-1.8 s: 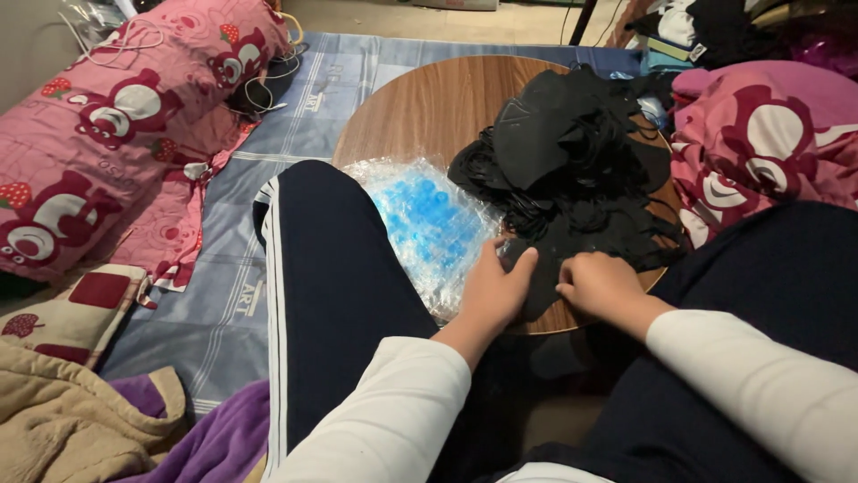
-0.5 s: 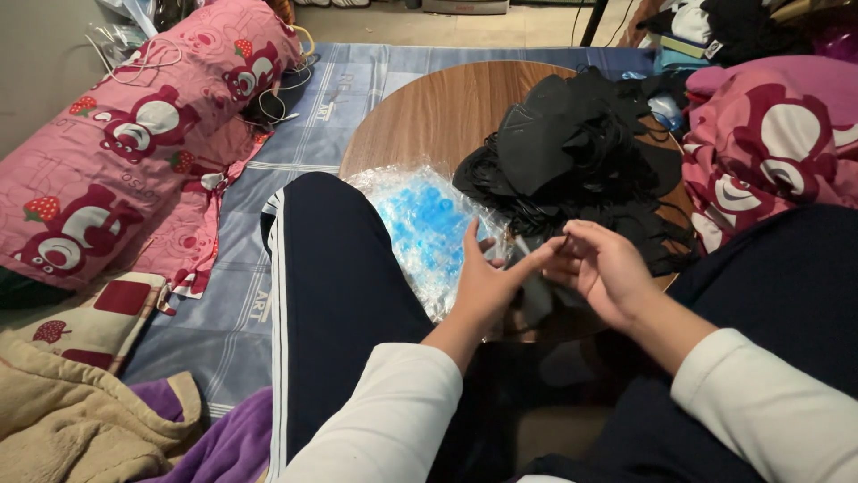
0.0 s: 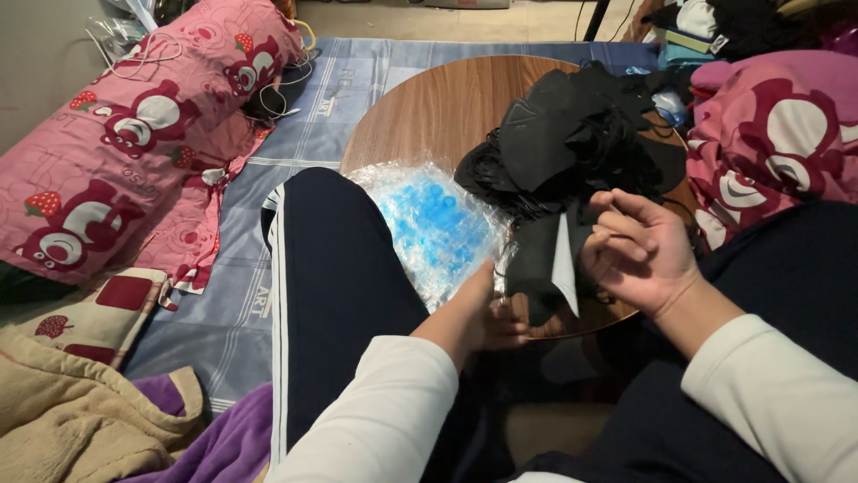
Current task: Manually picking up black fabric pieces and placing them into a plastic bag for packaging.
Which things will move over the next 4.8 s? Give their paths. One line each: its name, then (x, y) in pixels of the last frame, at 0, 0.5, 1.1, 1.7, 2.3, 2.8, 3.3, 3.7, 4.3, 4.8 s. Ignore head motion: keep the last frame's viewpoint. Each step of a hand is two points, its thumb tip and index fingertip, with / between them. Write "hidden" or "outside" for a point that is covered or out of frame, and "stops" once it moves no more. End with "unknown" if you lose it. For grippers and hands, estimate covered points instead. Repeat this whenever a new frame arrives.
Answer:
stack of black face masks: (543, 266) (538, 265) (534, 299) (522, 275) (493, 266) (478, 256) (500, 248) (515, 268) (512, 265) (504, 252)
black face mask: hidden hidden hidden (588, 241) (559, 270) (557, 260) (563, 254) (545, 271) (555, 248) (510, 252)
left hand: (486, 252)/(495, 292) (556, 263)/(551, 253) (535, 281)/(533, 279) (501, 260)/(486, 259) (472, 243)/(471, 252) (458, 240)/(463, 251) (502, 230)/(498, 243) (518, 249)/(501, 247) (485, 227)/(499, 250) (453, 220)/(486, 238)
right hand: (618, 191)/(611, 192) (562, 222)/(526, 232) (531, 319)/(513, 262) (545, 261)/(556, 254) (565, 256)/(576, 255) (602, 226)/(589, 224) (584, 227)/(584, 226) (599, 195)/(570, 228) (592, 221)/(584, 196) (555, 270)/(535, 267)

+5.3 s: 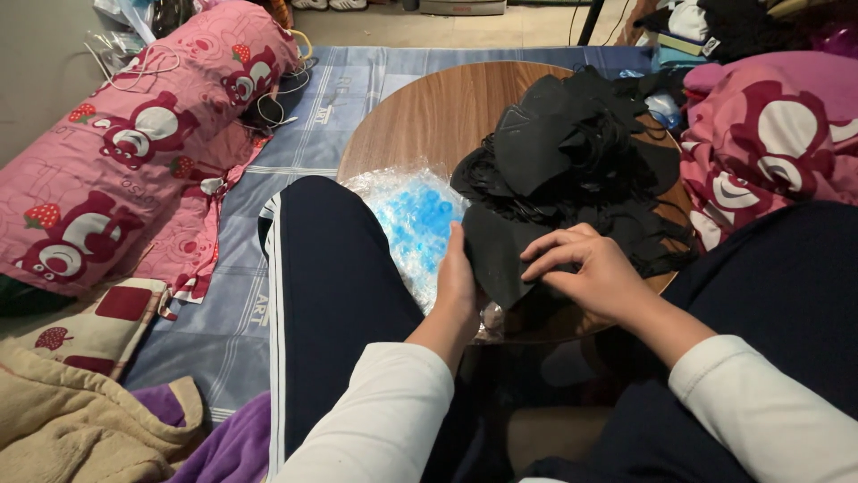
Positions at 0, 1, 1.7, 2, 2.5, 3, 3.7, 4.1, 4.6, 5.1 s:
stack of black face masks: (499, 255) (500, 254) (546, 288) (550, 293) (541, 308) (531, 294) (467, 259) (483, 262) (512, 268) (528, 270)
black face mask: hidden hidden hidden hidden hidden (573, 248) (548, 276) (578, 221) (533, 266) (535, 270)
left hand: (453, 215)/(476, 235) (483, 229)/(478, 237) (535, 276)/(537, 271) (540, 282)/(539, 280) (519, 268)/(515, 269) (512, 277)/(505, 271) (443, 252)/(429, 250) (464, 248)/(457, 247) (486, 238)/(499, 246) (493, 240)/(506, 247)
right hand: (544, 280)/(524, 277) (552, 276)/(529, 283) (557, 246)/(549, 230) (557, 252)/(549, 249) (542, 274)/(544, 285) (551, 267)/(554, 271) (551, 299)/(585, 285) (614, 190)/(628, 187) (546, 242)/(554, 229) (545, 244)/(551, 235)

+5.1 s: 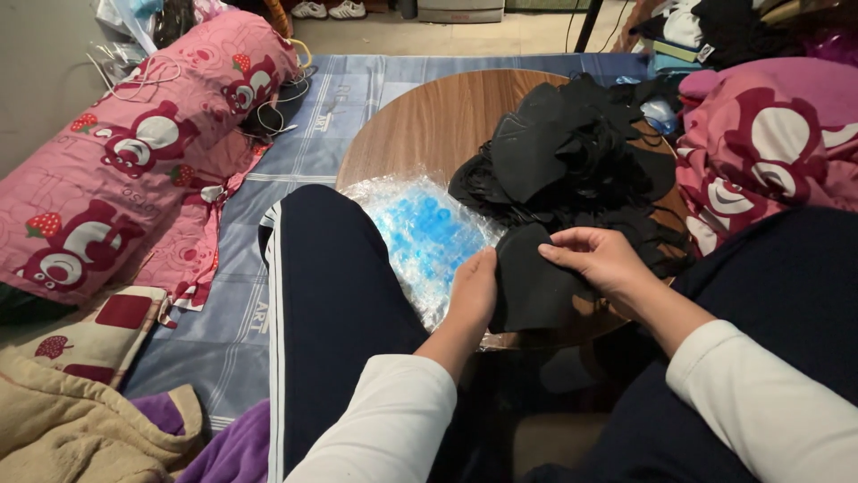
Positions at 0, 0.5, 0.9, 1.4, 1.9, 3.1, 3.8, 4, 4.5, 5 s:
stack of black face masks: (530, 279) (533, 281) (534, 285) (506, 274) (502, 270) (504, 266) (493, 255) (494, 255) (513, 265) (537, 288)
black face mask: hidden hidden hidden (588, 254) (580, 261) (569, 266) (498, 253) (498, 252) hidden hidden
left hand: (495, 249)/(507, 255) (504, 248)/(516, 261) (521, 269)/(513, 261) (490, 259)/(483, 254) (485, 256)/(476, 251) (468, 248)/(476, 249) (456, 240)/(472, 239) (463, 235)/(470, 239) (493, 249)/(488, 246) (523, 266)/(518, 266)
right hand: (546, 253)/(552, 243) (545, 253)/(551, 241) (550, 253)/(554, 248) (562, 294)/(556, 276) (560, 296)/(559, 277) (580, 214)/(583, 206) (511, 289)/(497, 284) (509, 292)/(497, 286) (539, 243)/(540, 221) (541, 249)/(533, 259)

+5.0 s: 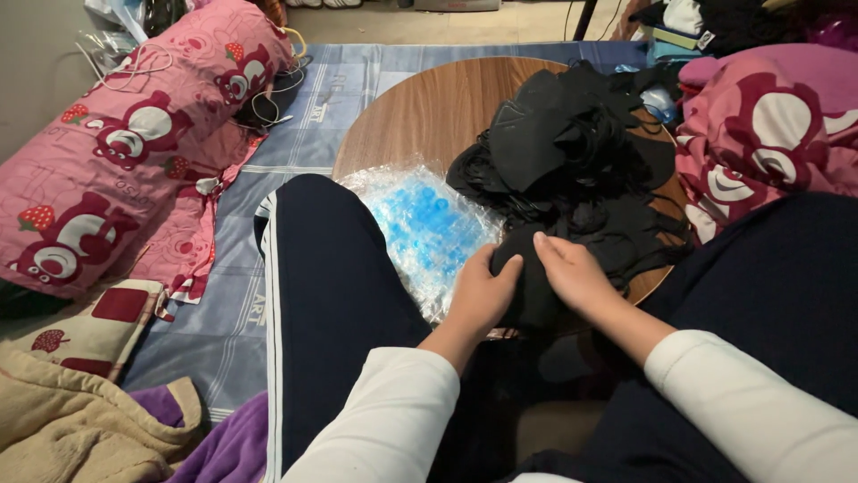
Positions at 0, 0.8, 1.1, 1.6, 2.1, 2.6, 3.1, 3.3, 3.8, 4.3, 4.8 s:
stack of black face masks: (534, 279) (498, 257) (493, 252) (493, 252) (492, 250) (490, 248) (491, 248) (495, 251) (526, 258) (548, 285) (543, 281)
black face mask: hidden (572, 261) (553, 269) (546, 273) (546, 283) (561, 205) (536, 240) (532, 245) (530, 255) (548, 285) hidden
left hand: (520, 257)/(515, 257) (472, 240)/(471, 242) (468, 238)/(467, 240) (464, 237)/(463, 239) (464, 235)/(465, 238) (464, 235)/(463, 238) (472, 234)/(470, 237) (476, 230)/(481, 236) (495, 229)/(502, 241) (536, 263)/(529, 254) (509, 243)/(513, 251)
right hand: (538, 240)/(530, 250) (555, 299)/(553, 287) (548, 307)/(547, 296) (546, 311)/(541, 272) (550, 288)/(545, 275) (595, 208)/(611, 183) (575, 193)/(559, 210) (554, 222)/(556, 206) (537, 239)/(545, 224) (545, 225)/(547, 220) (550, 232)/(546, 229)

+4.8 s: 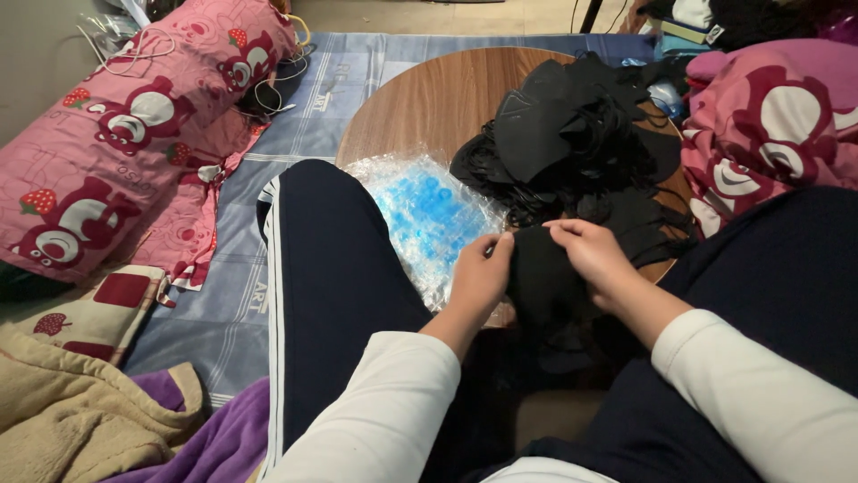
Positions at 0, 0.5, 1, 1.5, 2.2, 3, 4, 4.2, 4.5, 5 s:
stack of black face masks: (544, 274) (529, 270) (551, 278) (453, 224) (464, 224) (462, 224) (486, 228) (490, 227) (501, 226) (542, 269)
black face mask: hidden hidden hidden (534, 289) (546, 293) (566, 147) (496, 218) (495, 219) (505, 218) hidden
left hand: (511, 234)/(514, 243) (483, 222)/(497, 237) (531, 261)/(520, 268) (439, 229)/(429, 233) (448, 231)/(441, 234) (448, 231)/(438, 234) (480, 221)/(485, 226) (464, 217)/(480, 223) (470, 218)/(484, 227) (513, 250)/(518, 246)
right hand: (552, 224)/(548, 221) (541, 232)/(539, 222) (554, 242)/(550, 219) (541, 300)/(552, 258) (554, 303)/(554, 251) (579, 190)/(588, 187) (502, 249)/(496, 244) (501, 258)/(487, 250) (492, 261)/(485, 250) (547, 222)/(549, 225)

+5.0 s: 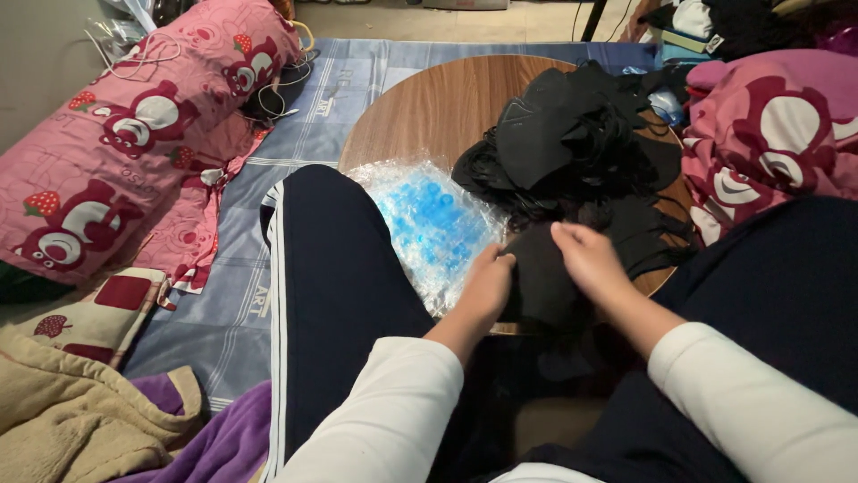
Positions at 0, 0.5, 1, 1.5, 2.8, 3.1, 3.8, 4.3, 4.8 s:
stack of black face masks: (544, 274) (545, 288) (531, 276) (529, 274) (484, 239) (490, 238) (501, 243) (537, 274) (535, 272)
black face mask: (635, 235) (635, 235) (615, 223) (581, 251) (491, 232) (496, 234) (505, 241) hidden hidden
left hand: (515, 255)/(520, 251) (535, 263)/(534, 249) (513, 261)/(504, 243) (511, 258)/(502, 242) (450, 219)/(451, 219) (450, 215)/(449, 218) (484, 233)/(475, 225) (526, 253)/(519, 244) (501, 229)/(497, 230)
right hand: (549, 228)/(551, 231) (537, 244)/(539, 246) (590, 251)/(594, 230) (573, 268)/(591, 237) (523, 254)/(505, 257) (521, 256)/(505, 260) (538, 245)/(520, 248) (540, 228)/(531, 240) (559, 227)/(560, 221)

